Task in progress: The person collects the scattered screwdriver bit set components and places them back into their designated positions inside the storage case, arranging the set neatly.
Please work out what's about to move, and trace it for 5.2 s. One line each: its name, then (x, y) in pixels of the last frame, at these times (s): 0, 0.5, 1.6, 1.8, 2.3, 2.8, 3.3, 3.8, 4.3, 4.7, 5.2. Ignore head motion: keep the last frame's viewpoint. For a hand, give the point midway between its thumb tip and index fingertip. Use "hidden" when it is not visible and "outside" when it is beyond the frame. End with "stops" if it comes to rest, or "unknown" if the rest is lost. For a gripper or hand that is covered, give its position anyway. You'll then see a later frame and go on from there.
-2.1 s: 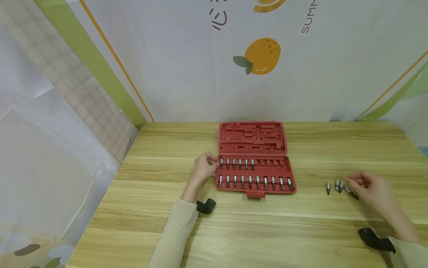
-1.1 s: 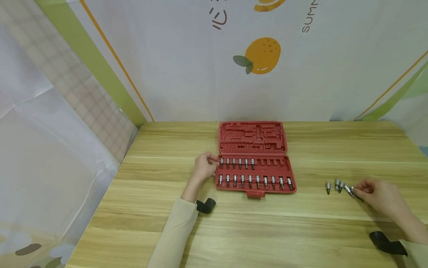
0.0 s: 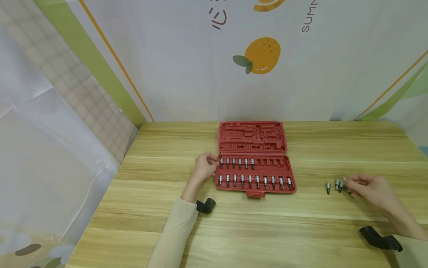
silver socket bit with dark tip: (346, 182) (328, 175) (293, 167) (288, 164) (276, 162) (266, 160) (260, 160) stops
right hand: (343, 183) (325, 175) (290, 165) (285, 164) (273, 163) (263, 161) (257, 161) (256, 165) (258, 164) stops

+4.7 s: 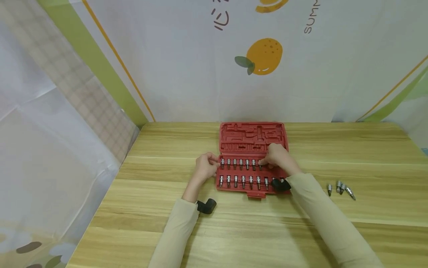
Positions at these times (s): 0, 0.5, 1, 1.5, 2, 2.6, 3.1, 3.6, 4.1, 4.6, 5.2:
silver socket bit with dark tip: (350, 192) (350, 192) (350, 192) (350, 192) (350, 192) (350, 192) (350, 192) (350, 192) (349, 191) (350, 191) (340, 182)
right hand: (260, 164) (261, 162) (272, 161) (288, 166) (304, 168) (321, 172) (337, 178) (348, 187) (349, 191) (350, 190) (338, 181)

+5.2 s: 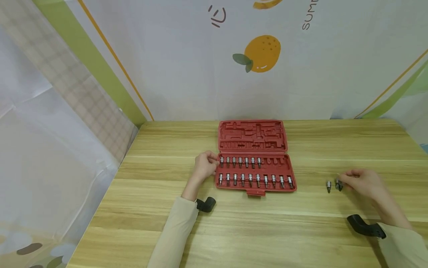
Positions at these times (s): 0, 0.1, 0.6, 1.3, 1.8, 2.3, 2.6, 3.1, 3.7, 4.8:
silver socket bit with dark tip: (339, 179) (335, 176) (318, 169) (298, 165) (281, 161) (270, 161) (267, 161) stops
right hand: (337, 178) (332, 176) (315, 168) (295, 163) (279, 161) (269, 159) (265, 160) (264, 161) (265, 163) (271, 159)

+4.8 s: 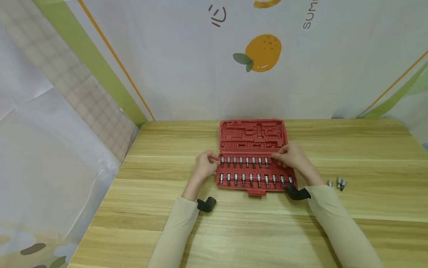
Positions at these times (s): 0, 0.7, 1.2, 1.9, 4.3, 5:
silver socket bit with dark tip: (343, 185) (343, 185) hidden hidden hidden (321, 168)
right hand: (272, 159) (283, 163) (297, 164) (313, 168) unknown

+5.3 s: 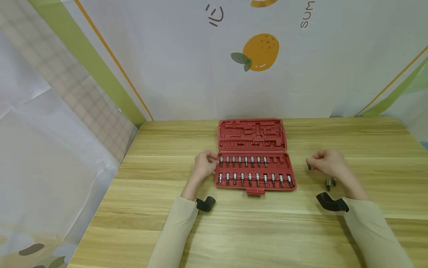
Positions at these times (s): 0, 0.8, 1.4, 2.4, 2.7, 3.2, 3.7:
silver socket bit with dark tip: (308, 164) (285, 160) (274, 160) stops
right hand: (306, 163) (284, 160) (272, 160) (272, 160) (273, 160) (276, 160) (283, 161)

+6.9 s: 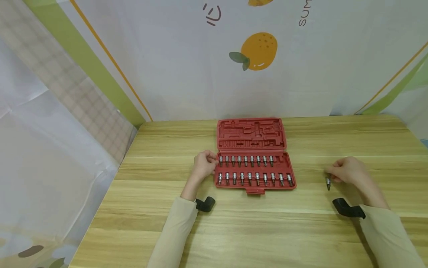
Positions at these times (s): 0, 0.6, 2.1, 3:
silver socket bit with dark tip: hidden (312, 165) (279, 160) (278, 160)

